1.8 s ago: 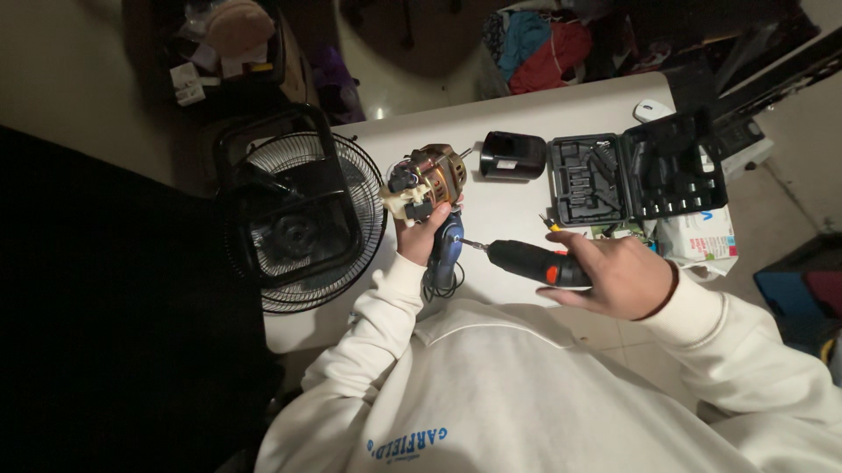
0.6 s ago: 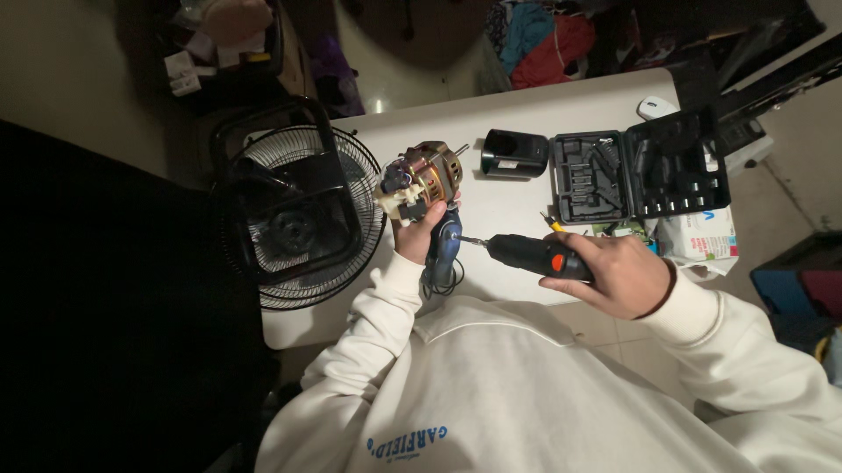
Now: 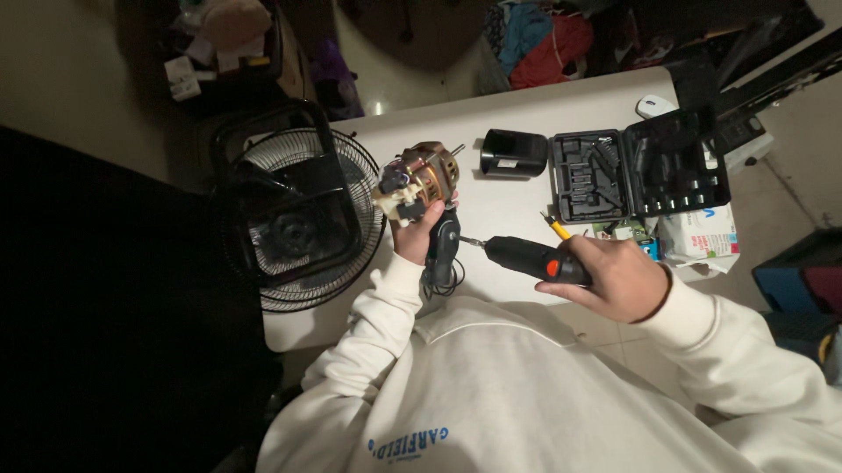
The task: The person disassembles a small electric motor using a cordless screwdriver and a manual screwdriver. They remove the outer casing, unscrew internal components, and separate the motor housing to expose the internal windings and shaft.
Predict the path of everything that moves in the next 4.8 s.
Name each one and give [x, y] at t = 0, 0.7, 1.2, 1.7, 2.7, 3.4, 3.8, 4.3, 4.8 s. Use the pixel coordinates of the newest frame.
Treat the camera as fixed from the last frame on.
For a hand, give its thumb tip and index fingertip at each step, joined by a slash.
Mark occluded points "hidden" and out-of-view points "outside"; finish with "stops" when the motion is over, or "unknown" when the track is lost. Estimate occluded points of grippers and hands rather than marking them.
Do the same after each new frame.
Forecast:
electric fan motor: [417, 181] [418, 181] [419, 182] [406, 181] [406, 168] [404, 168] [408, 167] [413, 169] [398, 173]
black cordless screwdriver: [534, 260] [536, 256] [541, 250] [530, 234] [504, 234] [499, 234] [499, 246] [504, 245] [539, 205]
black plastic neck bracket: [442, 252] [444, 249] [448, 249] [442, 240] [429, 234] [425, 233] [425, 233] [427, 235] [419, 237]
left hand: [442, 203]/[436, 179] [443, 203]/[437, 178] [444, 203]/[439, 177] [433, 200]/[423, 176] [424, 189]/[426, 169] [423, 189]/[421, 168] [428, 190]/[420, 167] [432, 193]/[421, 170] [419, 195]/[410, 176]
right hand: [544, 290]/[573, 254] [545, 284]/[551, 240] [552, 277]/[573, 230] [543, 263]/[557, 227] [510, 259]/[535, 230] [504, 261]/[527, 229] [521, 274]/[518, 232] [521, 271]/[523, 230] [550, 211]/[548, 214]

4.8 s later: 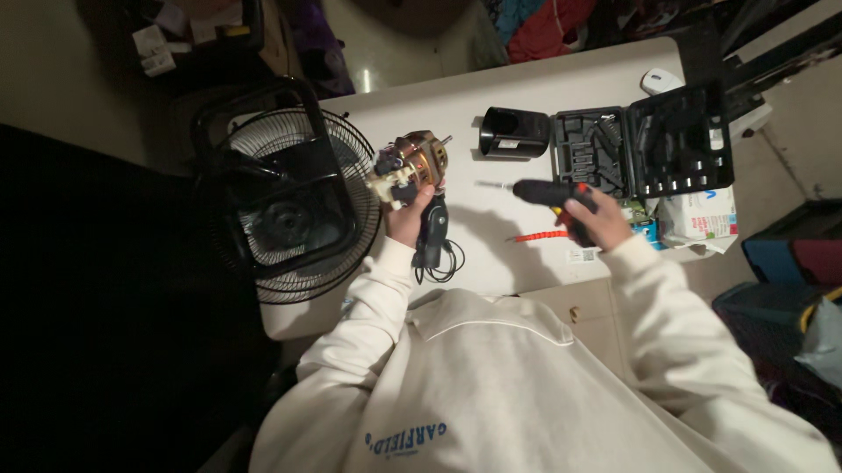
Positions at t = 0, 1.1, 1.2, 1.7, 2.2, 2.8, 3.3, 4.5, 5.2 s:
electric fan motor: [408, 168] [371, 189] [370, 190] [399, 180] [415, 180] [416, 181] [411, 180] [403, 187] [419, 181]
black cordless screwdriver: [555, 196] [509, 190] [518, 199] [532, 251] [534, 253] [533, 250] [530, 247] [482, 184] [489, 190]
black plastic neck bracket: [432, 234] [401, 250] [402, 251] [427, 247] [437, 248] [438, 249] [434, 247] [430, 249] [437, 251]
left hand: [431, 191]/[420, 170] [395, 209]/[383, 187] [397, 208]/[386, 188] [424, 202]/[404, 169] [437, 203]/[415, 174] [440, 204]/[417, 177] [435, 202]/[413, 174] [427, 204]/[412, 189] [442, 200]/[424, 185]
right hand: [567, 203]/[564, 205] [531, 184]/[513, 214] [543, 201]/[517, 206] [546, 276]/[550, 240] [547, 279]/[558, 242] [548, 277]/[557, 238] [543, 275]/[552, 236] [476, 211]/[479, 195] [450, 243]/[454, 231]

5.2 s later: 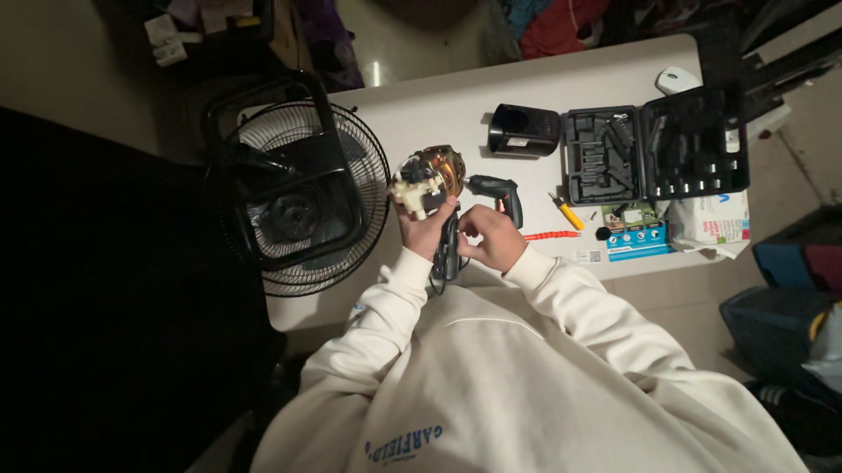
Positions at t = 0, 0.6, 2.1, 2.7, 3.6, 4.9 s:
black cordless screwdriver: [499, 191] [499, 191] [553, 228] [564, 247] stops
left hand: [452, 199]/[433, 184] [447, 204]/[432, 186] [444, 196]/[422, 176] [471, 200]/[431, 157] [463, 198]/[444, 174] [465, 201]/[419, 156]
right hand: [459, 242]/[463, 230] [480, 237]/[473, 232] [560, 247]/[561, 244] [569, 273]/[576, 229] [571, 269]/[593, 241] [573, 269]/[587, 239]

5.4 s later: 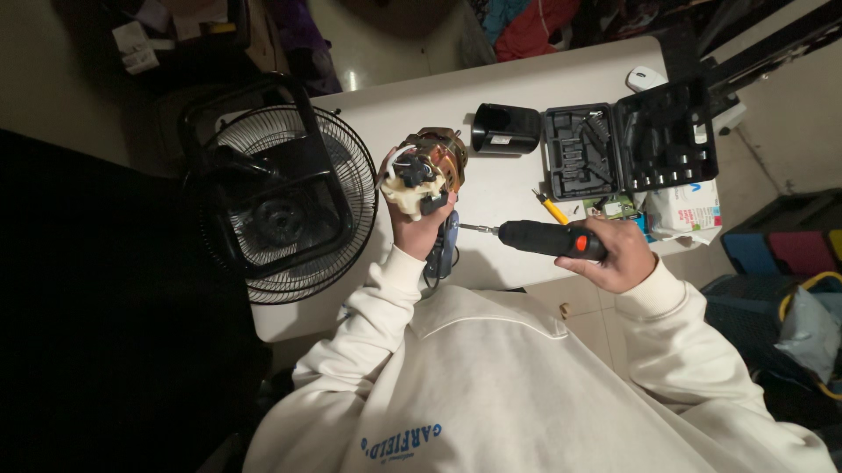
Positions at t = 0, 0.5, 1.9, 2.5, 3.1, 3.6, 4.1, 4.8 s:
electric fan motor: [421, 172] [423, 173] [403, 180] [458, 171] [441, 190] [452, 192] [432, 195] [419, 194]
black cordless screwdriver: [550, 239] [555, 230] [506, 189] stops
black plastic neck bracket: [443, 246] [444, 246] [445, 230] [476, 250] [463, 247] [463, 246] [465, 275] [448, 276]
left hand: [454, 198]/[403, 152] [457, 198]/[398, 153] [438, 207]/[394, 168] [418, 185]/[449, 158] [430, 207]/[413, 164] [441, 218]/[417, 166] [384, 198]/[437, 174] [387, 191]/[449, 174]
right hand: [559, 264]/[573, 233] [562, 251]/[572, 240] [437, 261]/[445, 199] [492, 272]/[452, 253] [459, 261]/[470, 236] [460, 255]/[467, 242] [468, 246]/[464, 239] [469, 253]/[466, 242]

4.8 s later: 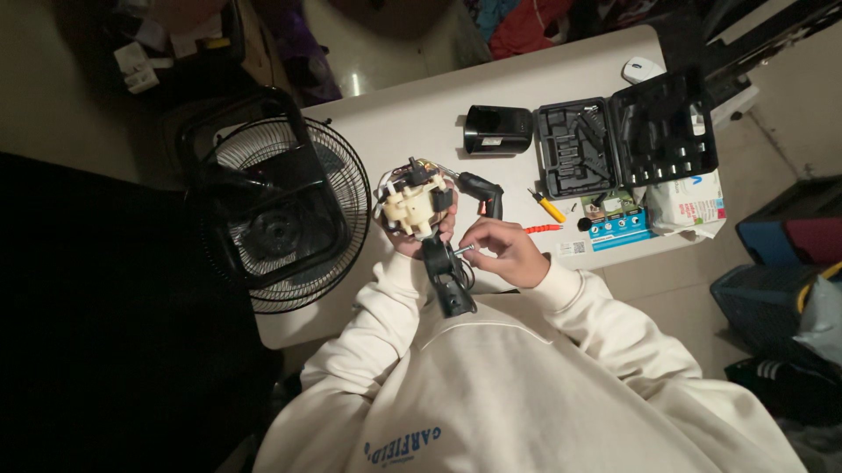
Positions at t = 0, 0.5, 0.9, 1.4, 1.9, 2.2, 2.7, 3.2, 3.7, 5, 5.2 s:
electric fan motor: [414, 201] [428, 207] [329, 241] [286, 313] [305, 303] [335, 247] [484, 188] [487, 184] [491, 175] [408, 174] [386, 188]
black plastic neck bracket: [449, 280] [459, 282] [366, 299] [330, 344] [336, 341] [384, 283] [561, 235] [570, 235] [575, 223] [514, 249] [503, 247]
silver bolt: [463, 250] [467, 260] [479, 222] hidden hidden hidden [584, 243] [563, 218] stops
left hand: [382, 200]/[443, 178] [387, 201]/[451, 190] [317, 240]/[357, 206] [289, 315]/[303, 282] [296, 289]/[328, 278] [319, 247]/[361, 231] [450, 181]/[496, 175] [455, 180]/[497, 169] [474, 175]/[494, 170] [383, 184]/[398, 177] [365, 196]/[378, 187]
right hand: [468, 256]/[464, 246] [482, 264]/[475, 256] [486, 222]/[484, 217] [403, 236]/[395, 235] [368, 239]/[363, 234] [427, 231]/[421, 225] [588, 245]/[594, 238] [576, 236]/[585, 223] [519, 251]/[507, 238] [501, 285]/[487, 243] [493, 282]/[487, 254]

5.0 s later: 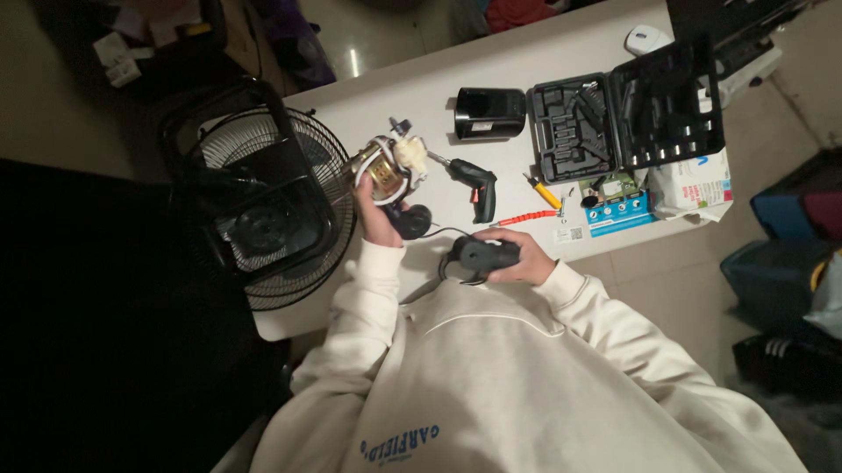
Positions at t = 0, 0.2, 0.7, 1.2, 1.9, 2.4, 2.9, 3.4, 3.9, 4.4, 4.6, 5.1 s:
electric fan motor: [389, 167] [368, 182] [337, 203] [318, 215] [320, 210] [378, 184] [401, 181] [390, 183] [393, 179] [391, 182] [394, 182] [394, 194]
black plastic neck bracket: [487, 255] [476, 254] [440, 206] [415, 185] stops
round metal washer plate: hidden hidden [395, 154] [395, 154] [405, 160] [458, 203] [454, 212] [448, 223] stops
left hand: [363, 178]/[380, 170] [345, 191]/[361, 181] [305, 216]/[331, 199] [285, 228]/[310, 209] [288, 221]/[317, 200] [333, 204]/[374, 177] [361, 206]/[395, 178] [346, 199]/[394, 162] [387, 199]/[381, 174] [379, 201]/[371, 180] [380, 200]/[388, 177] [354, 208]/[405, 181]
right hand: [490, 281]/[475, 238] [481, 278]/[475, 249] [446, 221]/[452, 203] [407, 170]/[409, 156] [425, 166]/[422, 170] [481, 205]/[479, 206] [456, 211]/[455, 213] [477, 232]/[458, 230] [454, 261]/[456, 220] [453, 259]/[464, 238] [452, 263]/[463, 240] [463, 286]/[450, 260]

